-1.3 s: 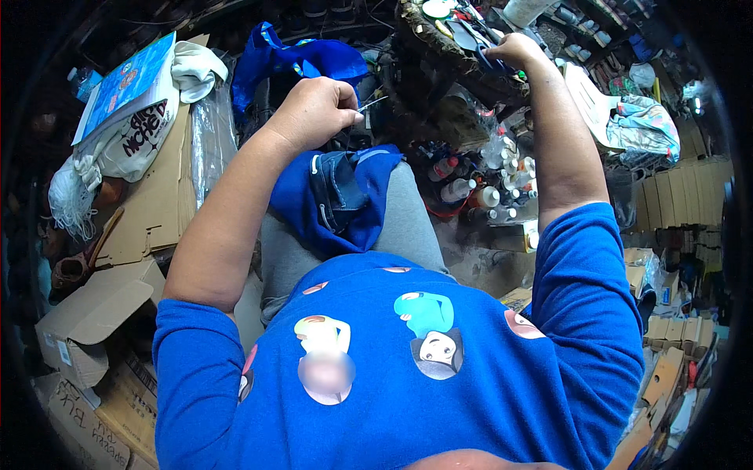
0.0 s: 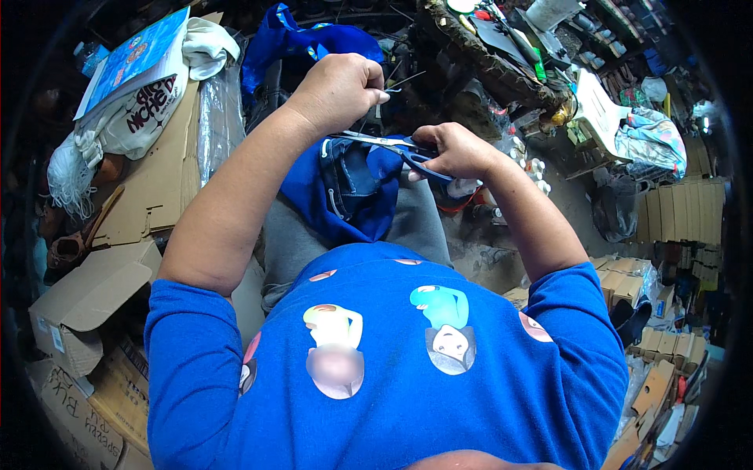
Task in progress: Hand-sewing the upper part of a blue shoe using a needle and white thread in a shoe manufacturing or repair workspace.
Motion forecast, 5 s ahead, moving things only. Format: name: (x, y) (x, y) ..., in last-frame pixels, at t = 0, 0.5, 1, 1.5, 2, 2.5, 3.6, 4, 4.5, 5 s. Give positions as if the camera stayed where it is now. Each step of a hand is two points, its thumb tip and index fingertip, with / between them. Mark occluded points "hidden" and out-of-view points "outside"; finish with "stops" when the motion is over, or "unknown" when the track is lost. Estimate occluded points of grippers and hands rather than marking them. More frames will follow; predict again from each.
blue denim shoe with white lace: (351, 176) (351, 176) (351, 176) (351, 176) (393, 182) (412, 192) (411, 188) (417, 181) (430, 173) (437, 177)
blue-handled scissors: (398, 149) (473, 69) (511, 38) (507, 30) (514, 43) stops
needle with white thread: (399, 83) (300, 119) (215, 167) (159, 209) stops
left hand: (381, 96)/(371, 92) (216, 58)/(215, 50) (141, 179)/(136, 182) (278, 147)/(267, 153) (398, 188)/(386, 165) (392, 157)/(385, 114) (394, 117)/(383, 112) (395, 95)/(387, 96) (419, 152)/(392, 119) (432, 162)/(412, 134)
right hand: (414, 178)/(417, 147) (472, 92)/(473, 83) (513, 47)/(529, 59) (514, 38)/(525, 41) (399, 112)/(395, 134) (412, 165)/(405, 151) (402, 150)/(410, 147) (418, 139)/(416, 145) (432, 136)/(424, 140) (435, 109)/(433, 98)

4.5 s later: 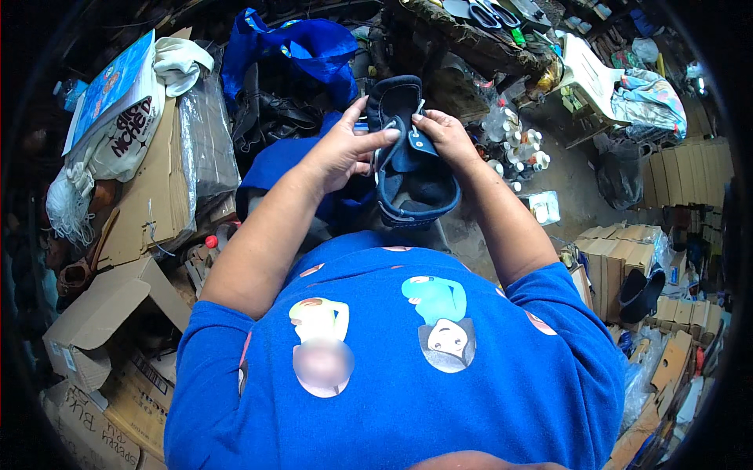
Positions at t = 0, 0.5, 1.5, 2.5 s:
blue denim shoe with white lace: (409, 155) (417, 158) (391, 155) (488, 171)
blue work cloth: (282, 170) (282, 170) (282, 170) (334, 173)
left hand: (396, 135)/(368, 105) (413, 143)/(390, 118) (363, 91)/(356, 88) (295, 187)/(292, 166)
right hand: (412, 117)/(405, 123) (409, 89)/(406, 78) (390, 131)/(396, 116) (503, 154)/(507, 144)

